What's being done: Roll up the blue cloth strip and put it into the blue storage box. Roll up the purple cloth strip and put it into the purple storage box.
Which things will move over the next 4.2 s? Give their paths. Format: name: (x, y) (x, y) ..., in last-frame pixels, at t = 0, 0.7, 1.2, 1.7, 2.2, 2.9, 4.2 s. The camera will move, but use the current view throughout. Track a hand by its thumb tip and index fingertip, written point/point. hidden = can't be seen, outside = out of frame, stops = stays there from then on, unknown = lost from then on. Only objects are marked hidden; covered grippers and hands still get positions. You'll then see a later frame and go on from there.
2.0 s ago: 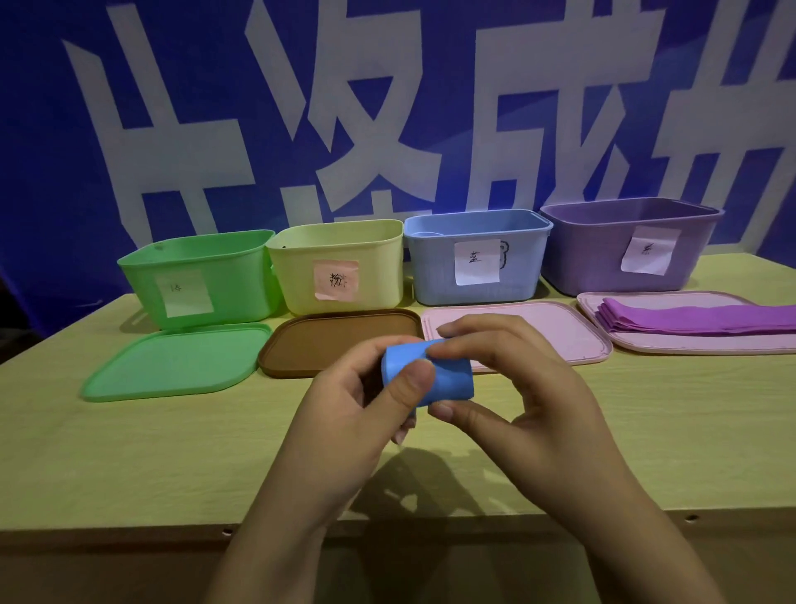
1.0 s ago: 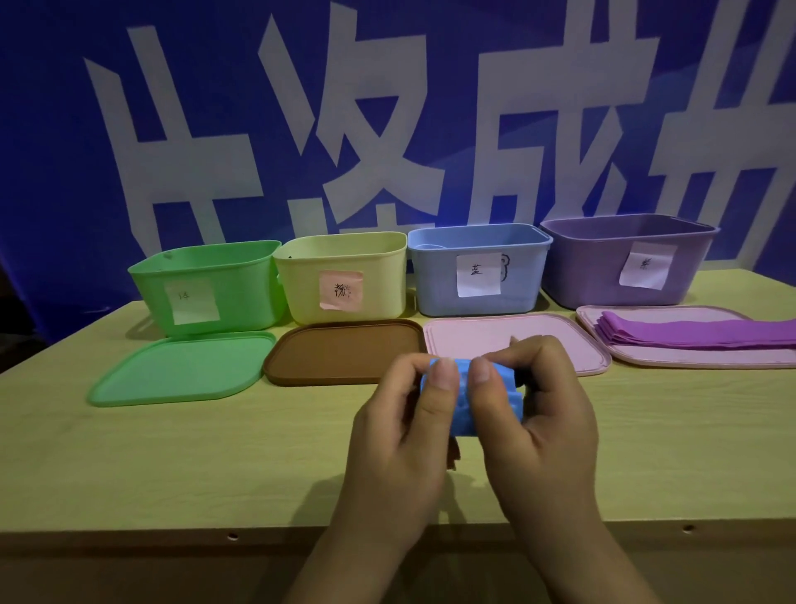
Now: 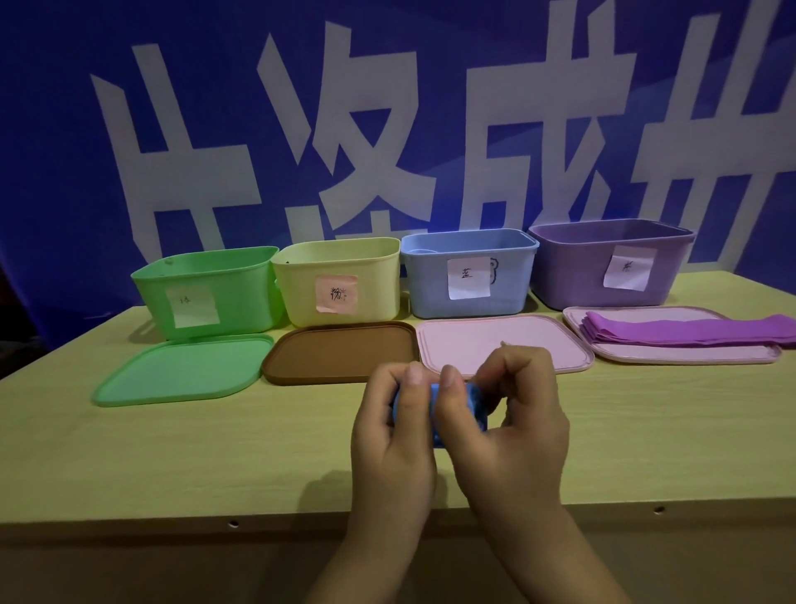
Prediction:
blue cloth strip: (439, 413) (407, 371) (408, 246) (413, 175) (448, 175) (453, 273) (473, 248)
purple cloth strip: (690, 331) (690, 331) (690, 331) (690, 331) (690, 331) (690, 331) (706, 318)
left hand: (427, 370)/(447, 393) (400, 349)/(403, 367) (399, 250)/(415, 262) (417, 197)/(428, 208) (410, 184)/(425, 205) (430, 219)/(439, 237) (570, 244)/(580, 275)
right hand: (446, 369)/(477, 384) (416, 409)/(407, 358) (418, 278)/(401, 237) (426, 193)/(405, 180) (452, 201)/(444, 187) (453, 288)/(446, 279) (621, 327)/(600, 314)

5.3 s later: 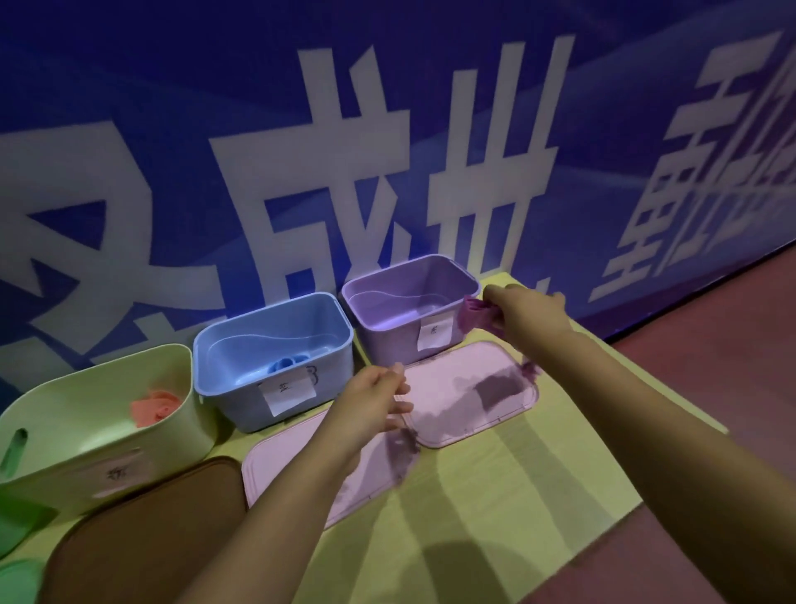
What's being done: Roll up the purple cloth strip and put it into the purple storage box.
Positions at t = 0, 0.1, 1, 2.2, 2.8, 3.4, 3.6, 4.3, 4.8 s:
purple cloth strip: (488, 320) (496, 311) outside outside outside outside outside outside outside
left hand: (400, 363)/(408, 379) (406, 355)/(403, 356) outside outside outside outside outside outside outside
right hand: (483, 314)/(483, 302) (484, 297)/(482, 282) outside outside outside outside outside outside outside

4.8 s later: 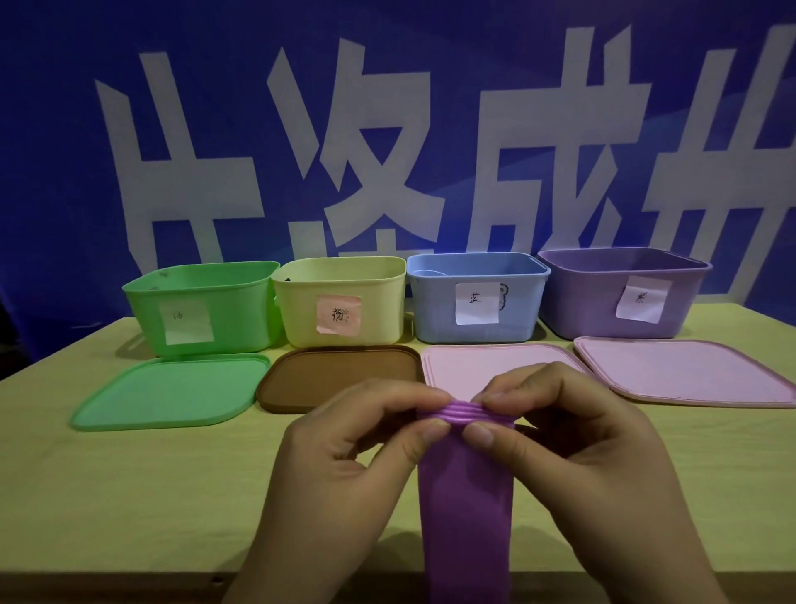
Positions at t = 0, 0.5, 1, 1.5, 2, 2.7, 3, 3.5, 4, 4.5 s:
purple cloth strip: (465, 492) (452, 505) (437, 513) (431, 515) (427, 522) (441, 515) (454, 512) (447, 506) (433, 518) (431, 522)
left hand: (446, 422)/(453, 387) (468, 465)/(439, 346) (453, 429)/(452, 375) (429, 421)/(466, 406) (442, 384)/(453, 429) (446, 427)/(461, 414) (446, 430)/(455, 398) (437, 418)/(467, 428) (410, 414)/(442, 433) (430, 407)/(462, 404)
right hand: (477, 452)/(480, 421) (466, 449)/(467, 423) (460, 451)/(452, 431) (472, 442)/(462, 427) (461, 442)/(451, 448) (442, 428)/(422, 395) (437, 400)/(425, 377) (449, 391)/(436, 368) (424, 429)/(411, 409) (424, 441)/(413, 407)

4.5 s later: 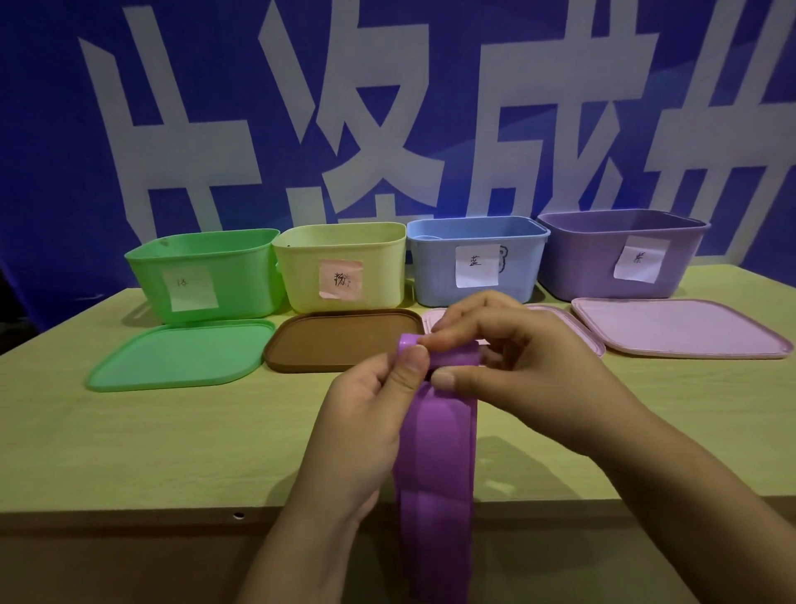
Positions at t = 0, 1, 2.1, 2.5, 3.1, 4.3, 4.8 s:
purple cloth strip: (437, 446) (428, 409) (455, 349) (465, 392) (456, 400) (458, 374) (447, 382)
left hand: (434, 343)/(464, 345) (448, 353)/(464, 305) (494, 352)/(486, 330) (491, 349)/(488, 340) (472, 334)/(480, 337) (486, 351)/(481, 323) (466, 339)/(474, 321)
right hand: (428, 377)/(418, 346) (441, 321)/(419, 290) (456, 294)/(458, 251) (469, 312)/(457, 277) (463, 347)/(438, 314) (470, 308)/(459, 250) (465, 327)/(442, 279)

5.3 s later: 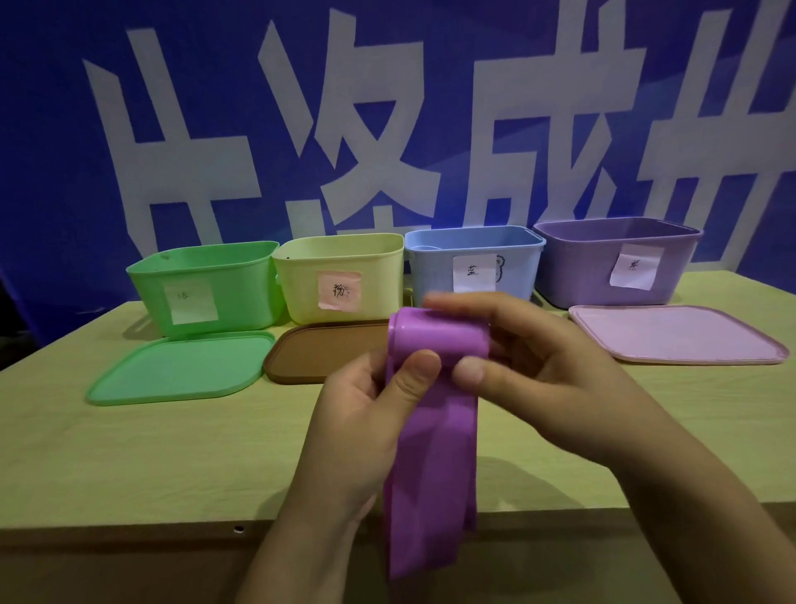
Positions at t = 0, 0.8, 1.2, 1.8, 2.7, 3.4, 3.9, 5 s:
purple cloth strip: (435, 401) (454, 300) (465, 285) (470, 270) (472, 269) (480, 274) (479, 265) (455, 360)
left hand: (464, 367)/(454, 342) (457, 388)/(424, 372) (444, 394)/(430, 388) (414, 369)/(417, 357) (456, 378)/(446, 356) (463, 397)/(458, 371) (469, 381)/(452, 358) (475, 370)/(473, 344)
right hand: (437, 366)/(423, 299) (478, 266)/(467, 230) (485, 216)/(492, 180) (515, 181)/(517, 160) (510, 189)/(503, 166) (518, 191)/(518, 165) (532, 192)/(499, 180) (469, 312)/(457, 269)

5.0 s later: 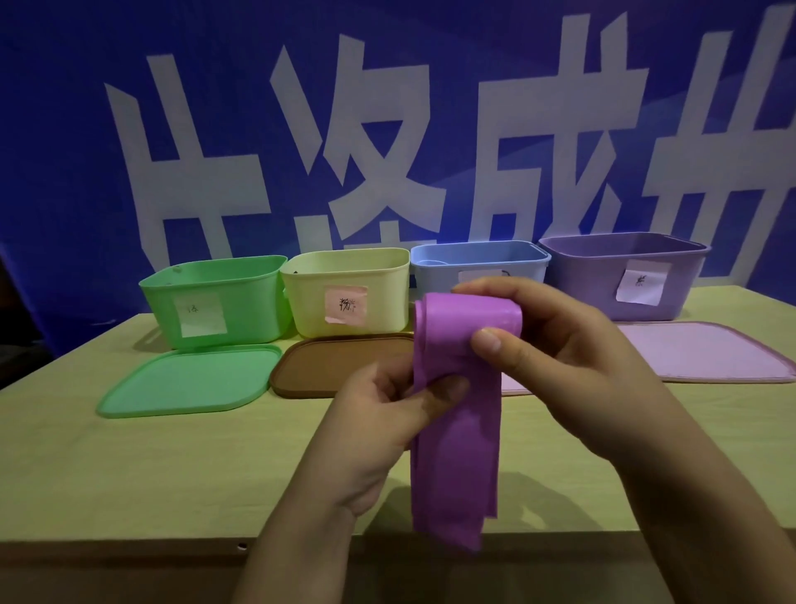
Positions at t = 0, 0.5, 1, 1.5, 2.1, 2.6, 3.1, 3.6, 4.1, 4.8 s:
purple cloth strip: (458, 380) (455, 413) (457, 411) (453, 406) (467, 390) (454, 395) (447, 399) (452, 391) (477, 370) (462, 395)
left hand: (478, 389)/(476, 364) (474, 386)/(475, 362) (478, 405)/(473, 377) (479, 453)/(442, 350) (473, 440)/(485, 409) (471, 442)/(477, 400) (473, 444)/(470, 393) (494, 445)/(445, 369) (501, 430)/(472, 392) (456, 426)/(473, 391)
right hand: (471, 335)/(459, 291) (454, 368)/(438, 314) (484, 370)/(453, 321) (485, 391)/(457, 353) (511, 386)/(476, 327) (470, 396)/(457, 336) (471, 418)/(439, 350) (468, 401)/(456, 351) (495, 385)/(493, 325) (456, 423)/(456, 347)

